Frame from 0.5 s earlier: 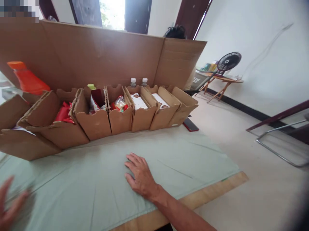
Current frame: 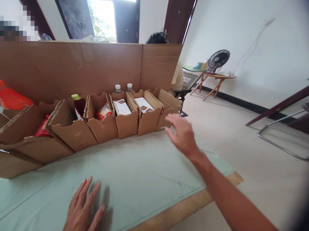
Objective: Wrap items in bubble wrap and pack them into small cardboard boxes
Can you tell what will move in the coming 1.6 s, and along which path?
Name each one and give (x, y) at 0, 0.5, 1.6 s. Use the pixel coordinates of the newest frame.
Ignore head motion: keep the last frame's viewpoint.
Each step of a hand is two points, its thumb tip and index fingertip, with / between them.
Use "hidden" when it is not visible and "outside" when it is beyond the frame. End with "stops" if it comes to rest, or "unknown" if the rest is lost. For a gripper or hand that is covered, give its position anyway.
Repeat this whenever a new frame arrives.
cardboard box with red snack packets: (169, 108) (170, 119) (147, 145)
left hand: (99, 204)/(100, 185) (95, 207)/(96, 192) (119, 178)/(119, 175)
right hand: (165, 129)/(162, 119) (178, 122)/(176, 125) (160, 164)/(158, 154)

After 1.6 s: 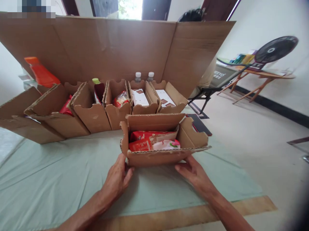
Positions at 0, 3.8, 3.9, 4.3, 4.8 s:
cardboard box with red snack packets: (162, 141) (149, 118) stops
small bubble wrap sheet: hidden outside (9, 189) (41, 167) (89, 162)
left hand: (129, 167)/(128, 164) outside outside/(6, 168) (17, 176)/(27, 174) (93, 156)/(88, 138)

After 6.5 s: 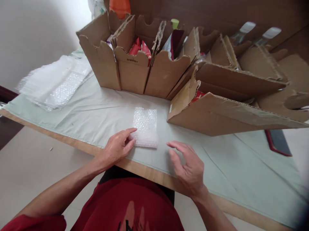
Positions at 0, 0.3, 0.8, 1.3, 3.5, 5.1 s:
cardboard box with red snack packets: (229, 104) (229, 104) (229, 104) (229, 104) (229, 104) outside
small bubble wrap sheet: (145, 128) (145, 127) (144, 130) (145, 137) hidden hidden
left hand: (132, 140)/(137, 130) (134, 141)/(136, 128) (135, 136)/(139, 130) (136, 134)/(138, 129) (179, 123)/(178, 96) (251, 218)/(293, 195)
right hand: (168, 150)/(164, 144) (150, 146)/(145, 143) (152, 146)/(147, 142) (152, 147)/(147, 141) (300, 145)/(306, 135) outside

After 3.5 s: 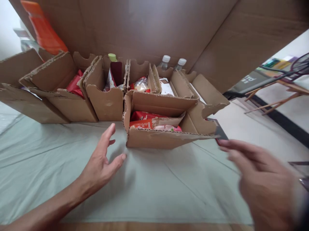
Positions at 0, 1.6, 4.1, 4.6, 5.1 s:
cardboard box with red snack packets: (164, 123) (239, 156) (219, 104) stops
cardboard box with white carton: (207, 95) (207, 95) (191, 158) (131, 122) (127, 119)
left hand: (123, 151)/(115, 123) outside/(232, 193) (143, 172)/(136, 147) (105, 151)/(92, 134) (106, 155)/(92, 135)
right hand: (215, 147)/(216, 136) (271, 166)/(242, 147) (201, 188)/(198, 181) (172, 144)/(171, 131) (129, 139)/(134, 115)

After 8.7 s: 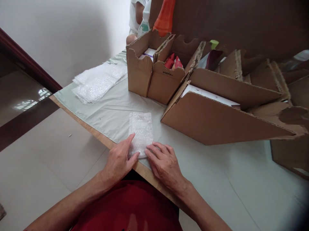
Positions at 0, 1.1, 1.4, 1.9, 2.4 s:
small bubble wrap sheet: (141, 133) (141, 141) (138, 137) (142, 153) (164, 160)
left hand: (135, 151)/(134, 135) (135, 148)/(140, 144) (128, 143)/(129, 137) (143, 151)/(144, 146) (160, 158)/(158, 154)
right hand: (151, 156)/(145, 153) (151, 154)/(147, 149) (149, 147)/(144, 144) (155, 157)/(154, 145) (179, 171)/(174, 164)

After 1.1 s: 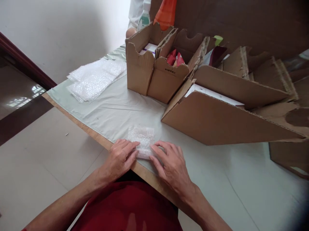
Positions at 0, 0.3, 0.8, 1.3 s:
small bubble wrap sheet: (141, 142) (138, 138) (143, 156) (166, 163)
left hand: (135, 149)/(140, 145) (128, 145)/(128, 137) (144, 154)/(145, 148) (162, 161)/(159, 156)
right hand: (152, 156)/(148, 150) (149, 149)/(145, 145) (156, 159)/(155, 146) (182, 175)/(177, 167)

